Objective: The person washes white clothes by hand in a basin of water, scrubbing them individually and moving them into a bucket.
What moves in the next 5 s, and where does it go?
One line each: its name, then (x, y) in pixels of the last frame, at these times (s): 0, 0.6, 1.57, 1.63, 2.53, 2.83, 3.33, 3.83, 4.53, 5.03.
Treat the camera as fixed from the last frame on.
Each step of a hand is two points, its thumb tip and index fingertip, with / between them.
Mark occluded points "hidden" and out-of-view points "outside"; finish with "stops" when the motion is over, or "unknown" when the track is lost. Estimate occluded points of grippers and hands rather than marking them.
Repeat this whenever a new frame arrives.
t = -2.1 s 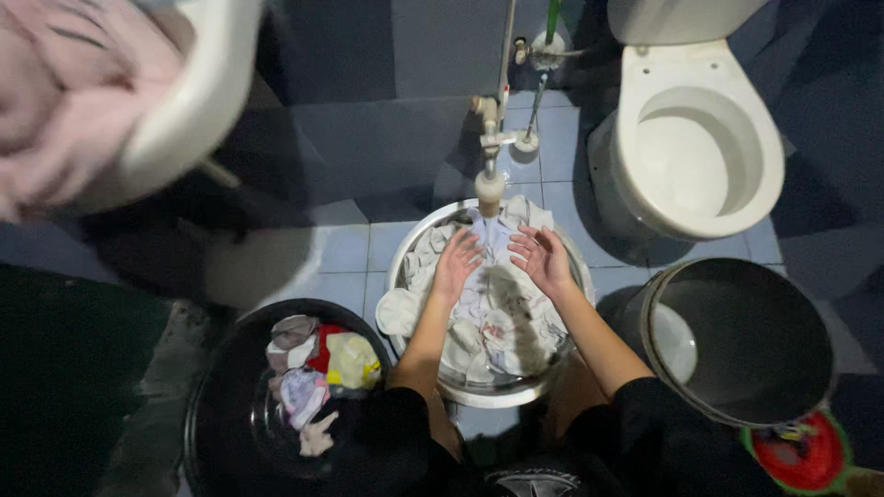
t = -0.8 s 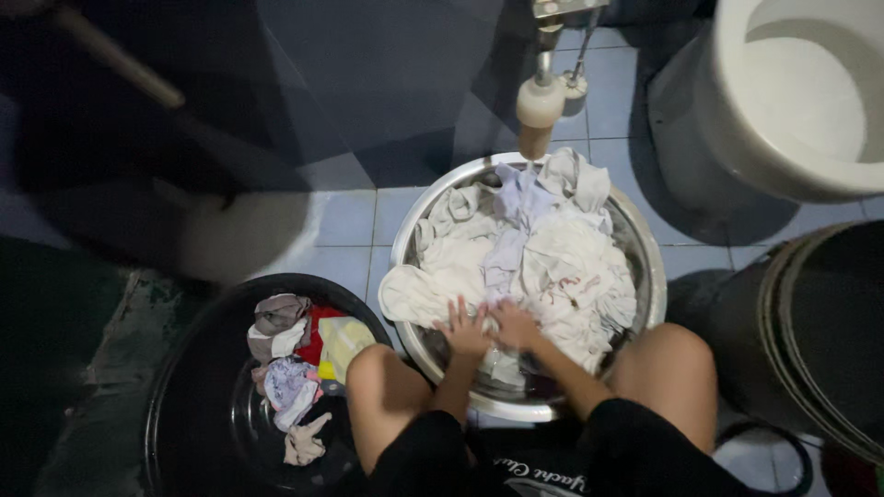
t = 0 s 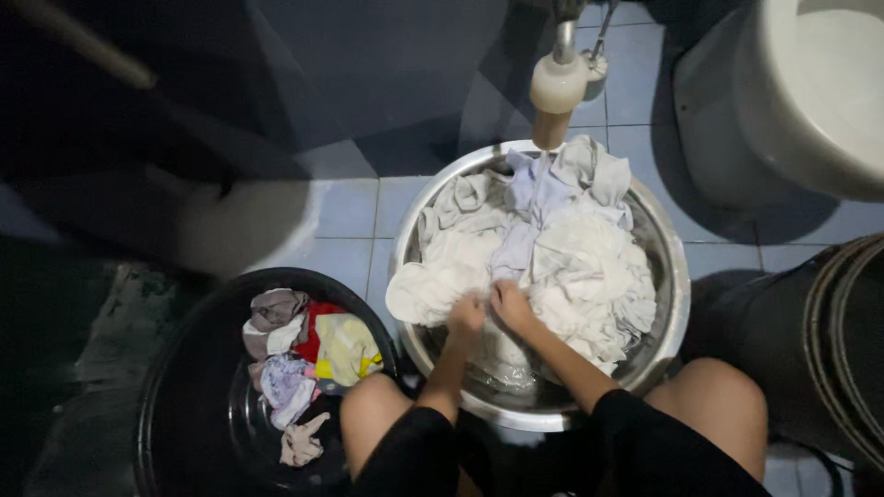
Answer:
pale lavender garment: (512, 254) (526, 293) (538, 263) (531, 275) (485, 335) (483, 338) (497, 366) (491, 332) (488, 359) (497, 350)
left hand: (485, 298)/(478, 291) (531, 297)/(503, 263) (507, 260)/(497, 225) (503, 273)/(496, 236) (480, 347)/(470, 329) (473, 341)/(470, 334) (470, 340)/(469, 334) (481, 351)/(475, 328) (471, 343)/(469, 330) (470, 345)/(470, 320)
right hand: (490, 288)/(489, 286) (533, 240)/(536, 254) (577, 224)/(578, 218) (545, 252)/(545, 244) (499, 400)/(486, 355) (498, 390)/(482, 347) (496, 346)/(504, 344) (507, 390)/(497, 367) (491, 340)/(494, 343) (514, 312)/(513, 331)

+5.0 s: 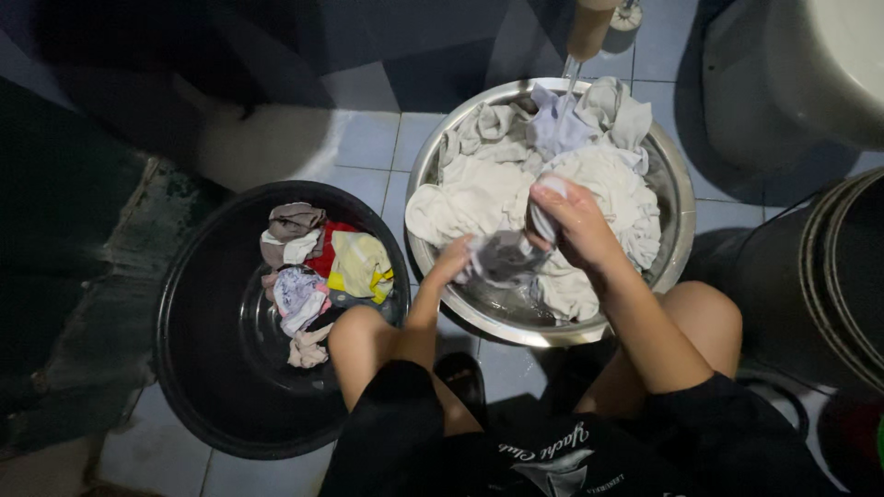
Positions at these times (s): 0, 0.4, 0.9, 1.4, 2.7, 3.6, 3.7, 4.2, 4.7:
pale lavender garment: (508, 253) (501, 254) (493, 266) (499, 262) (523, 245) (498, 267) (495, 261) (501, 265) (496, 268)
left hand: (478, 260)/(480, 238) (489, 239)/(489, 234) (469, 235)/(473, 221) (494, 273)/(488, 248) (466, 234)/(474, 228) (456, 244)/(483, 231) (454, 232)/(476, 216) (468, 248)/(491, 238) (519, 256)/(525, 253)
right hand: (538, 190)/(533, 213) (502, 286)/(500, 267) (519, 277)/(521, 267) (512, 312)/(500, 276) (586, 247)/(573, 235) (539, 256)/(513, 252) (542, 256)/(513, 250) (539, 241)/(516, 240) (485, 310)/(493, 300)

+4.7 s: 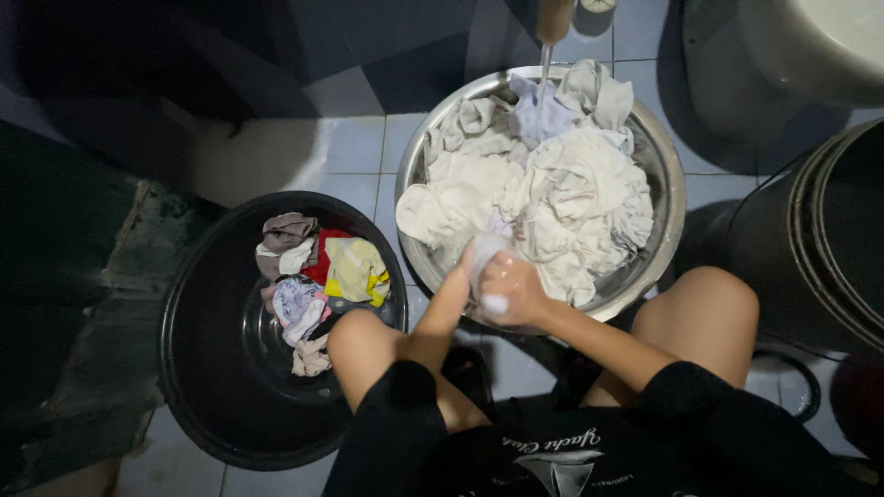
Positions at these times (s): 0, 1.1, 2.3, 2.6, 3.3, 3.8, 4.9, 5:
pale lavender garment: (489, 262) (708, 221) (859, 292) hidden hidden hidden hidden hidden
off-white garment: hidden hidden (541, 264) (502, 261) (514, 268) (530, 240) (498, 207) (498, 207)
left hand: (513, 247)/(519, 243) (622, 178)/(654, 179) (528, 186)/(523, 167) (481, 205)/(473, 189) (503, 260)/(487, 247) (516, 230)/(517, 230) (453, 167)/(454, 172) (449, 166)/(451, 170)
right hand: (480, 306)/(487, 295) (800, 221)/(783, 214) (581, 212)/(588, 191) (493, 206)/(498, 202) (512, 264)/(506, 265) (563, 215)/(548, 208) (541, 249)/(532, 226) (545, 245)/(539, 214)

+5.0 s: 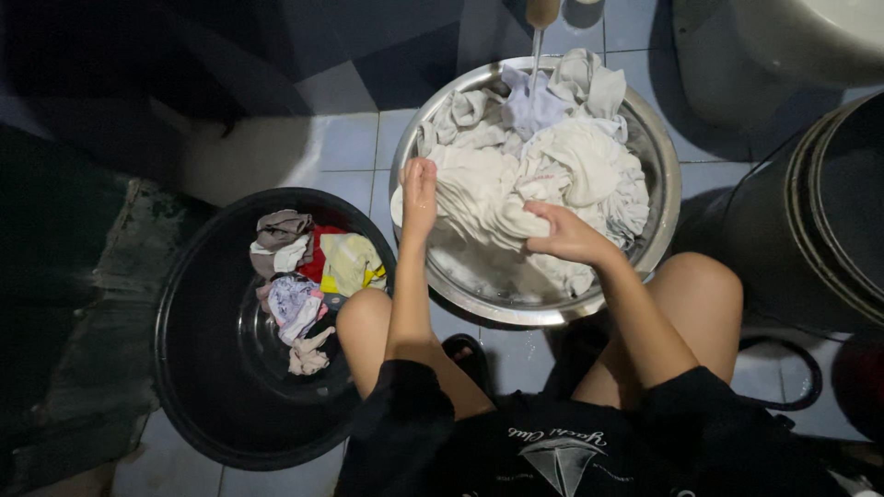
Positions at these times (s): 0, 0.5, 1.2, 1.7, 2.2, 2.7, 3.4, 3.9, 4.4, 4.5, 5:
off-white garment: (481, 207) (479, 240) (484, 265) (479, 266) (500, 250) (476, 249) (484, 256) (488, 255) (483, 259) (487, 268) (498, 245)
left hand: (432, 166)/(434, 171) (460, 195)/(447, 182) (473, 263)/(470, 257) (465, 235)/(461, 238) (466, 247)/(485, 238) (462, 222)/(455, 216) (475, 268)/(475, 254) (474, 266)/(471, 251) (482, 279)/(478, 248) (486, 286)/(480, 249) (498, 270)/(484, 234)
right hand: (529, 245)/(523, 213) (495, 250)/(493, 214) (502, 288)/(500, 271) (500, 277)/(494, 271) (526, 236)/(513, 234) (500, 248)/(502, 238) (493, 282)/(504, 275) (488, 240)/(485, 237) (490, 273)/(489, 267) (488, 276)/(483, 270) (489, 209)/(485, 213)

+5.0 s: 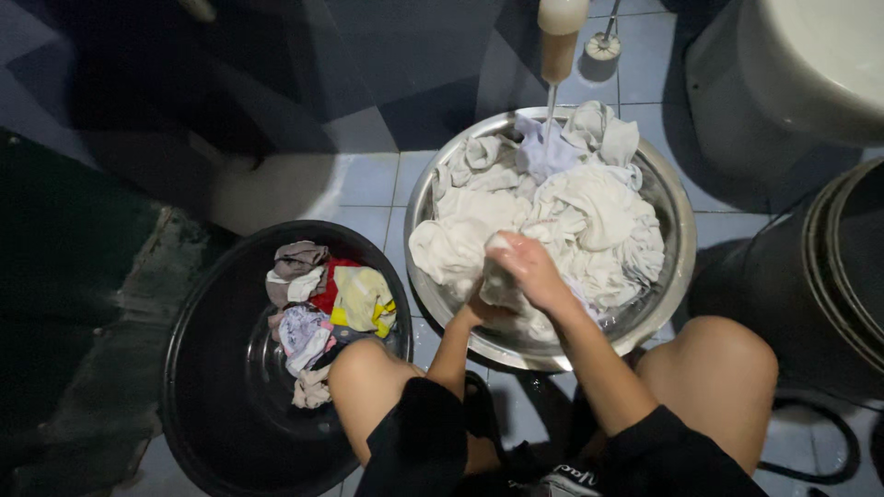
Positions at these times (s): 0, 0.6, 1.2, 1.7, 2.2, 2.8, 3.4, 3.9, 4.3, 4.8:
off-white garment: (508, 287) (501, 258) (501, 274) (515, 302) (541, 334) outside (882, 345) (882, 345) hidden hidden
white garment with red print: hidden hidden hidden hidden hidden (542, 313) (542, 313) (526, 302) (510, 291) (533, 299)
left hand: (508, 312)/(495, 276) (485, 256)/(486, 230) (469, 252)/(497, 246) (531, 270)/(540, 292) (573, 287)/(564, 296) (856, 234)/outside (717, 238)/(731, 221) (492, 256)/(487, 244) (497, 287)/(494, 258) (504, 300)/(502, 289)
right hand: (500, 254)/(496, 258) (527, 240)/(505, 252) (511, 271)/(513, 245) (498, 351)/(487, 339) (548, 371)/(534, 358) outside (830, 271)/(851, 259) (552, 247)/(551, 233) (515, 293)/(518, 267) (503, 328)/(508, 305)

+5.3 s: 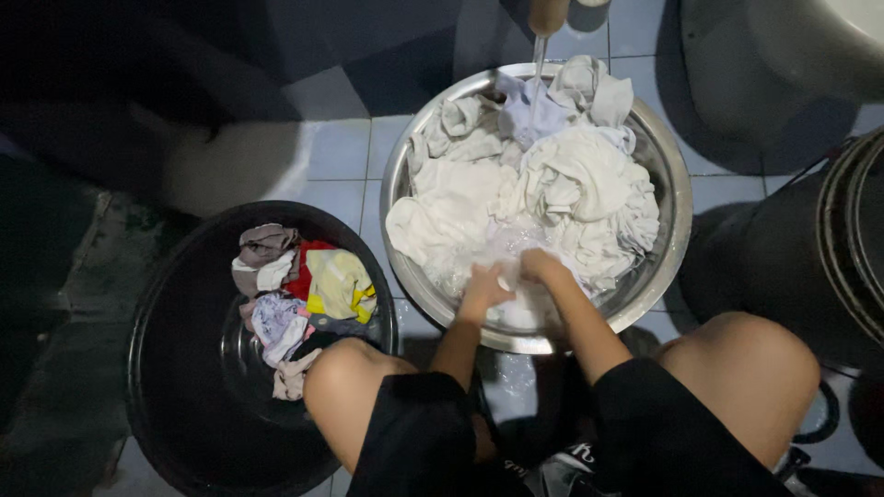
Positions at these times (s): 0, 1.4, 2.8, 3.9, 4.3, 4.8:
white garment with red print: (518, 283) (519, 279) (521, 281) (513, 252) (509, 258) (522, 273)
left hand: (512, 290)/(503, 259) (510, 256)/(507, 253) (511, 271)/(512, 261) (508, 274)/(501, 248) (502, 271)/(499, 251) (487, 262)/(487, 238)
right hand: (513, 280)/(518, 264) (514, 277)/(515, 267) (534, 276)/(537, 271) (509, 269)/(536, 249) (495, 258)/(523, 238) (528, 239)/(530, 247)

